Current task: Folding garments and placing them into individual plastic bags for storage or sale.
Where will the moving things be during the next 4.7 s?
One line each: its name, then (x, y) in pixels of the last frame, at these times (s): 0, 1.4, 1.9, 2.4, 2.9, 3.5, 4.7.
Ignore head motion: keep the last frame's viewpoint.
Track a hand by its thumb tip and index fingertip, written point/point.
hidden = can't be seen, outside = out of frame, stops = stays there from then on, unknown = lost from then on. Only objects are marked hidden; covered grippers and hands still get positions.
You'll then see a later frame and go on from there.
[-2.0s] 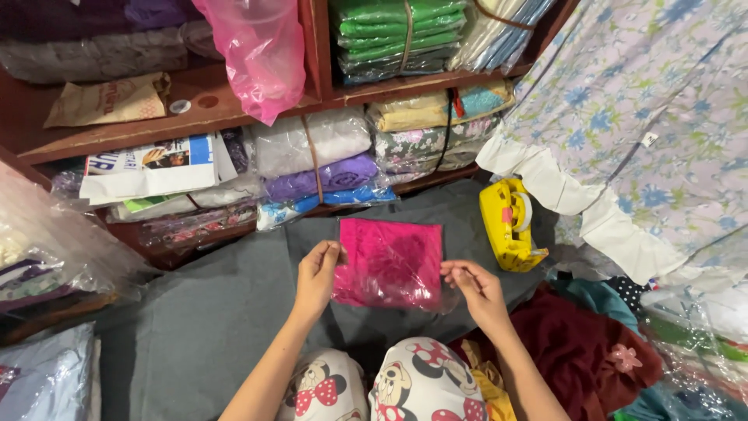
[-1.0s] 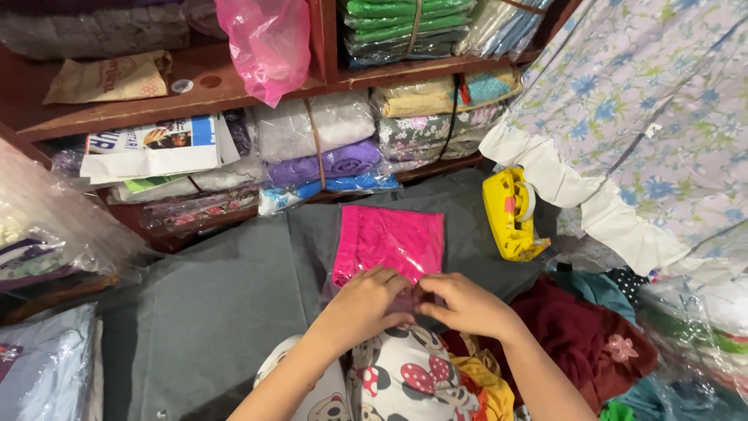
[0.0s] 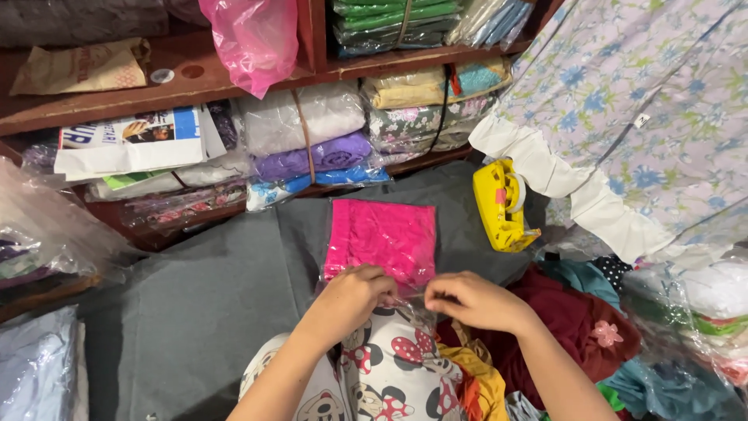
left hand: (387, 298)/(394, 295) (406, 318)/(414, 315) (418, 314)/(401, 312) (401, 335)/(411, 323) (394, 329)/(393, 325) (397, 342)/(402, 321) (396, 339)/(402, 330)
right hand: (429, 303)/(434, 311) (423, 347)/(424, 341) (424, 360)/(421, 350) (449, 341)/(446, 315) (426, 349)/(426, 342) (423, 357)/(426, 346) (432, 358)/(426, 346)

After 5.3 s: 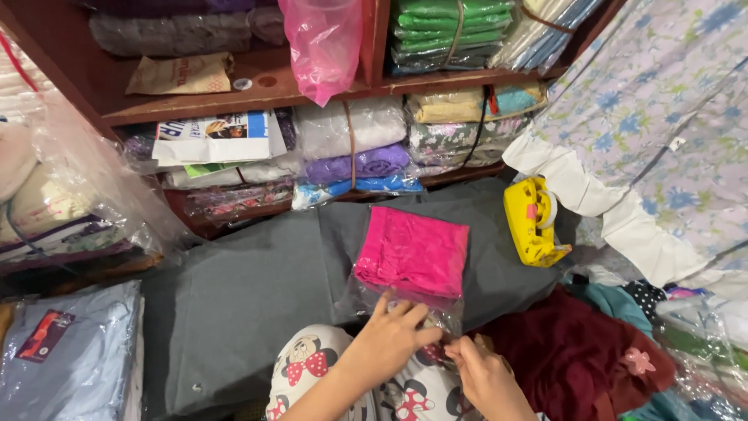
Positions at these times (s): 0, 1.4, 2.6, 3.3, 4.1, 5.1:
left hand: (419, 336)/(428, 334) (412, 337)/(416, 321) (365, 317)/(372, 301) (355, 324)/(361, 314) (357, 327)/(365, 316) (336, 323)/(346, 294)
right hand: (456, 360)/(453, 350) (452, 368)/(451, 359) (455, 367)/(456, 357) (462, 363)/(457, 356) (384, 298)/(375, 289) (430, 373)/(441, 337)

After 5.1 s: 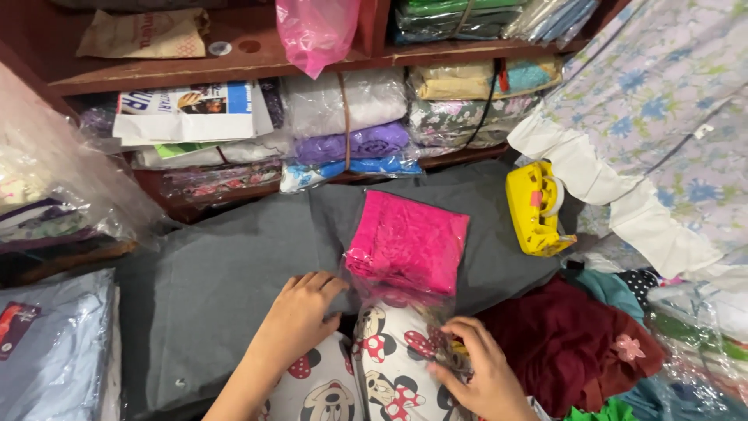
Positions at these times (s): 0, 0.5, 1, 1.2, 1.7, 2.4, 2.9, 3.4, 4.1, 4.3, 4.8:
pink garment in clear plastic bag: (408, 247) (413, 244) (409, 237) (408, 235) (408, 236) (411, 241) (410, 237) (412, 239) (421, 236) (436, 243) (419, 230)
left hand: (332, 316)/(343, 286) (333, 270)/(342, 262) (353, 203)/(361, 198) (354, 197)/(363, 194) (356, 204)/(355, 204) (368, 206)/(365, 194) (401, 246)/(403, 210) (393, 243)/(388, 205) (360, 253)/(361, 231) (380, 221)/(368, 224) (373, 221)/(360, 202)
right hand: (432, 368)/(444, 331) (478, 327)/(482, 326) (491, 240)/(485, 239) (481, 222)/(478, 223) (466, 222)/(469, 227) (486, 223)/(491, 226) (423, 243)/(436, 214) (432, 246)/(452, 213) (467, 270)/(474, 258) (510, 230)/(505, 226) (465, 212)/(478, 201)

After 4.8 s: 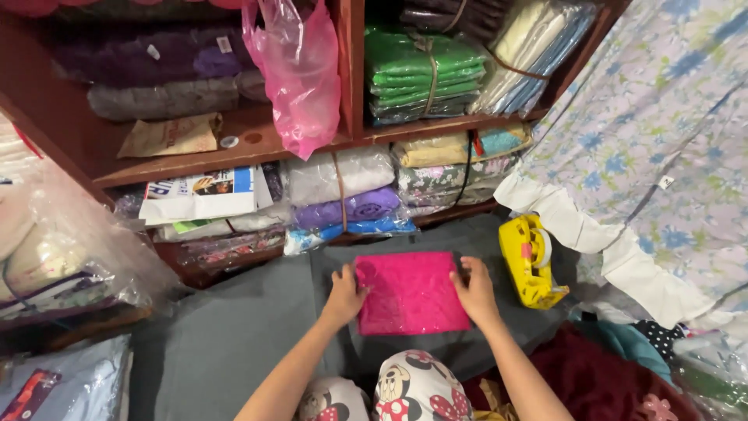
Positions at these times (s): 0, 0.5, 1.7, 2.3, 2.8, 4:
pink garment in clear plastic bag: (410, 292) (399, 296) (396, 299) (402, 303) (405, 300) (362, 419)
left hand: (366, 286)/(354, 268) (400, 301)/(394, 267) (354, 272)/(342, 259) (343, 265)/(340, 270) (351, 267)/(342, 274) outside
right hand: (451, 273)/(463, 262) (408, 291)/(413, 262) (407, 290)/(423, 264) (445, 261)/(446, 259) (426, 256)/(425, 251) outside

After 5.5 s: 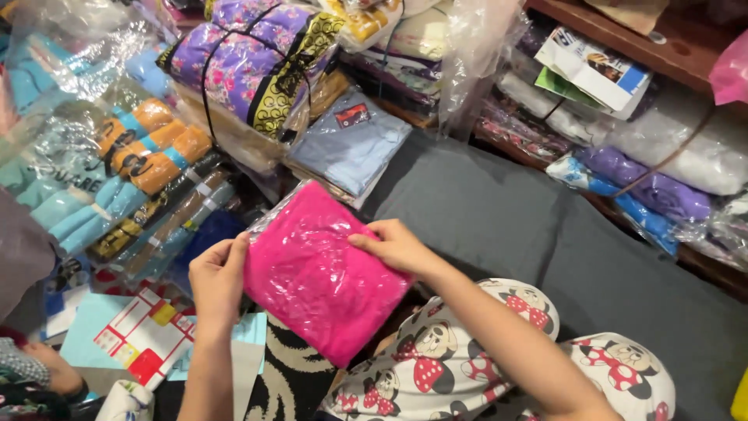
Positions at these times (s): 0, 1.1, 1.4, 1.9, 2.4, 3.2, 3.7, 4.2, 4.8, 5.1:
pink garment in clear plastic bag: (323, 271) (313, 279) (315, 281) (316, 280) (329, 280) (428, 276) stops
left hand: (245, 236)/(253, 252) (291, 297)/(286, 301) (293, 300)/(287, 309) (300, 297)/(320, 314) (316, 299)/(331, 311) (395, 230)/(393, 210) (427, 228)/(423, 223) outside outside outside
right hand: (352, 240)/(363, 252) (351, 278)/(356, 264) (354, 279)/(357, 265) (355, 280)/(358, 268) (370, 282)/(371, 279) (530, 280)/(522, 254) outside outside outside outside

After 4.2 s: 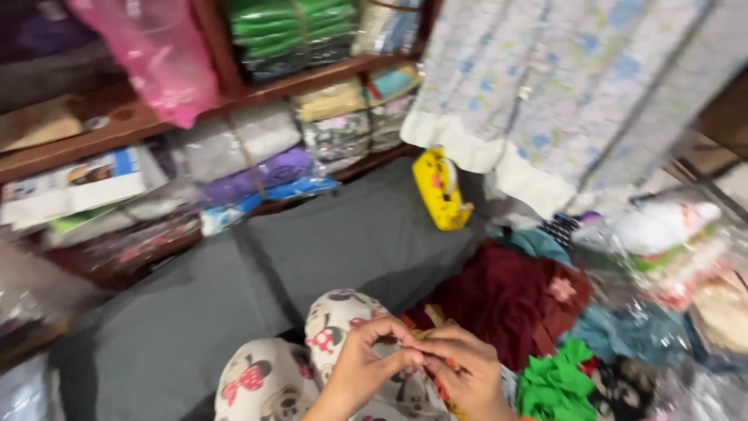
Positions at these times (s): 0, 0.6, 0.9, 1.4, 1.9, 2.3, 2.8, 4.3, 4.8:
orange leggings: hidden (455, 344) (455, 344) (444, 344) (373, 350) (264, 418) (10, 419) (43, 392) (76, 362)
left hand: (420, 356)/(411, 349) (461, 309)/(461, 299) (466, 292)/(466, 284) (428, 282)/(430, 274) (303, 301)/(306, 293) (263, 338)/(263, 309) (215, 332)/(196, 302) (89, 348)/(44, 349) (167, 385)/(138, 352)
right hand: (421, 357)/(418, 344) (573, 354)/(568, 335) (627, 396)/(623, 379) (444, 371)/(442, 354) (395, 363)/(395, 363) (379, 317)/(356, 318) (167, 268)/(150, 269) (206, 187)/(193, 197) (239, 167)/(231, 167)

